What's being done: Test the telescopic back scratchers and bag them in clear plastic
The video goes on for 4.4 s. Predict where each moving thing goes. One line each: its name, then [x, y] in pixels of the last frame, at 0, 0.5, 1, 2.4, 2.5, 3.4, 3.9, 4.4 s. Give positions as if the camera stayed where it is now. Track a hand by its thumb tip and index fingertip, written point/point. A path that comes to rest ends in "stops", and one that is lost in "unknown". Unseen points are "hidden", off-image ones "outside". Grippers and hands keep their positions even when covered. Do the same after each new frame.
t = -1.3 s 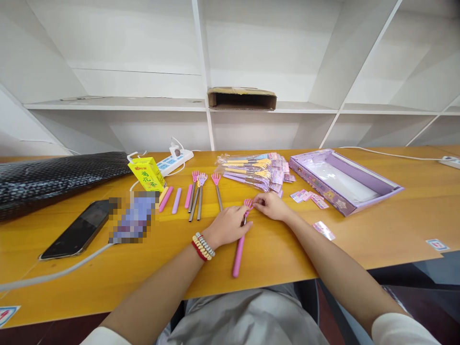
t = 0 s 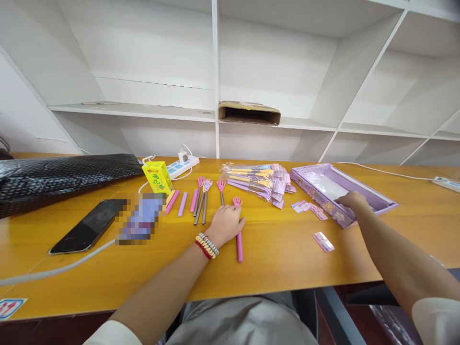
pink telescopic back scratcher: [239, 228] [236, 224] [231, 214] [251, 211] [255, 205] [258, 194] [252, 200] [253, 204]
clear plastic bag: [333, 190] [366, 164] [258, 210] [248, 223] [248, 220] [242, 216] [242, 212] [240, 211]
left hand: [244, 218]/[239, 216] [239, 213]/[230, 214] [231, 210]/[226, 217] [251, 214]/[247, 213] [247, 210]/[244, 208] [250, 225]/[244, 210] [248, 219]/[244, 205] [241, 214]/[239, 200]
right hand: [335, 200]/[342, 200] [357, 177]/[355, 177] [256, 195]/[255, 194] [252, 212]/[255, 217] [255, 206]/[257, 210] [257, 202]/[264, 208] [250, 220]/[256, 217] [250, 227]/[261, 219]

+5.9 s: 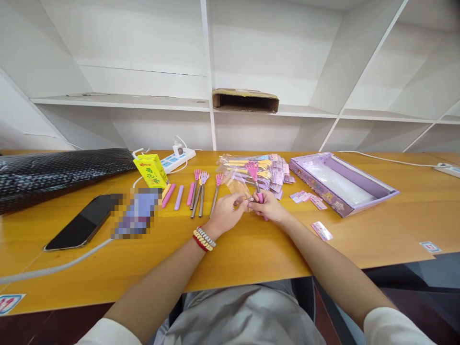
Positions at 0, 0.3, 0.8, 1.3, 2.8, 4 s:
pink telescopic back scratcher: [259, 192] [249, 198] stops
clear plastic bag: [238, 190] [215, 180] [213, 181] [215, 181] [212, 183] [210, 180]
left hand: [247, 202]/[246, 202] [233, 191]/[235, 192] [231, 185]/[234, 189] stops
right hand: [248, 204]/[259, 202] [247, 201]/[259, 205] [249, 196]/[262, 207] stops

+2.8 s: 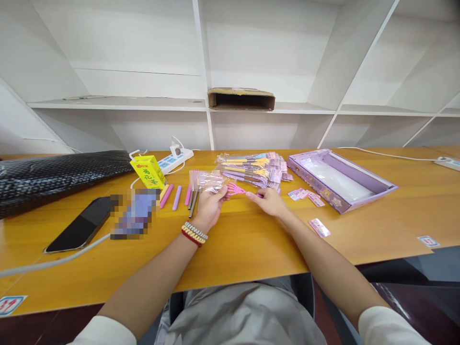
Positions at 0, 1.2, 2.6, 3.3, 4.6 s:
pink telescopic back scratcher: [249, 195] [247, 195] [247, 195] [238, 196] [225, 189]
clear plastic bag: [208, 182] [206, 179] [219, 181] [215, 183] [208, 176]
left hand: [228, 187]/[227, 187] [228, 187]/[228, 187] [234, 189]/[237, 194] [229, 187]/[227, 187] [233, 191]/[234, 192]
right hand: [248, 194]/[264, 203] [247, 195]/[263, 204] [247, 196]/[261, 206] [245, 204]/[245, 199] [241, 206]/[241, 199]

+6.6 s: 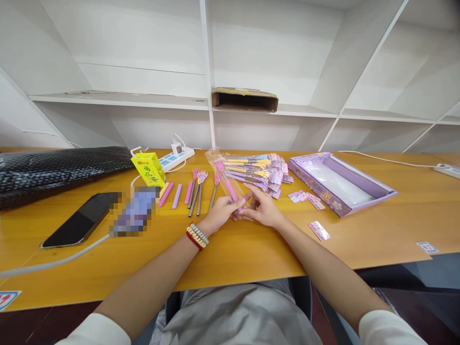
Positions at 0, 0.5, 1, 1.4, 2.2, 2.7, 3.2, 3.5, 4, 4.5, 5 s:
left hand: [245, 201]/[242, 210] [245, 205]/[241, 209] [234, 189]/[231, 194] [237, 193]/[236, 194] [237, 193]/[238, 194] [239, 197]/[237, 191] [239, 196]/[234, 192] [242, 199]/[237, 197] [240, 198]/[235, 190] stops
right hand: [242, 213]/[241, 189] [242, 214]/[235, 198] [241, 215]/[237, 205] [242, 215]/[242, 208] [242, 216]/[239, 192] [246, 212]/[242, 189] [246, 214]/[242, 191] [243, 216]/[240, 190] [248, 209]/[244, 190] [246, 217]/[237, 198] [240, 216]/[238, 212]

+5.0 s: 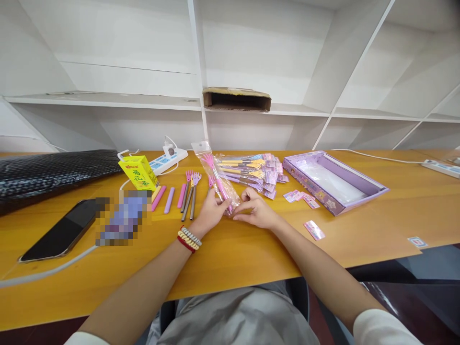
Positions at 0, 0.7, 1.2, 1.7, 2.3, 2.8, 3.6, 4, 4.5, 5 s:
pink telescopic back scratcher: [219, 182] [229, 187] [232, 184] [231, 180] [234, 184] [235, 189] [236, 183] [235, 184] [235, 180] [240, 188]
clear plastic bag: [216, 178] [227, 182] [229, 177] [231, 174] [234, 180] [234, 184] [236, 179] [236, 182] [239, 176] [244, 184]
left hand: [234, 200]/[227, 191] [236, 202]/[234, 201] [240, 208]/[236, 196] [239, 207]/[236, 191] [240, 208]/[241, 199] [240, 210]/[239, 204] [240, 208]/[240, 203] [234, 207]/[233, 192] [224, 200]/[226, 187] [226, 203]/[231, 194]
right hand: [234, 219]/[233, 215] [235, 216]/[234, 215] [236, 213]/[242, 206] [240, 205]/[238, 207] [238, 208]/[249, 213] [238, 209]/[238, 220] [241, 207]/[252, 216] [276, 185]/[275, 187] [289, 193]/[296, 190] [288, 191]/[292, 188]

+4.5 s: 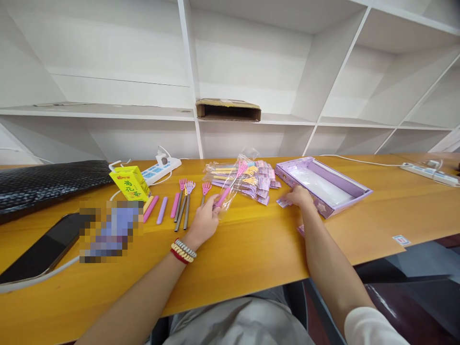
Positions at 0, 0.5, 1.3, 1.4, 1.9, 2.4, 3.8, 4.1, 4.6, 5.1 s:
pink telescopic back scratcher: [229, 188] [234, 195] [236, 199] stops
clear plastic bag: [233, 184] [238, 192] [241, 197] stops
small pink label card: [284, 201] [283, 201] [271, 187] [269, 187] [280, 180] [277, 183] [275, 180] [274, 181] [274, 182] [271, 184]
left hand: [219, 208]/[221, 195] [221, 211]/[225, 202] [221, 212]/[227, 205] [221, 212]/[228, 206] [216, 210]/[221, 202] [214, 211]/[221, 205] stops
right hand: [282, 198]/[289, 196] [282, 197]/[286, 194] [266, 187]/[269, 190] [265, 188]/[267, 190] [275, 181]/[281, 182] [272, 187]/[279, 181] [277, 183]/[276, 179] [276, 183]/[273, 183] [274, 185]/[275, 183] [270, 188]/[272, 183]

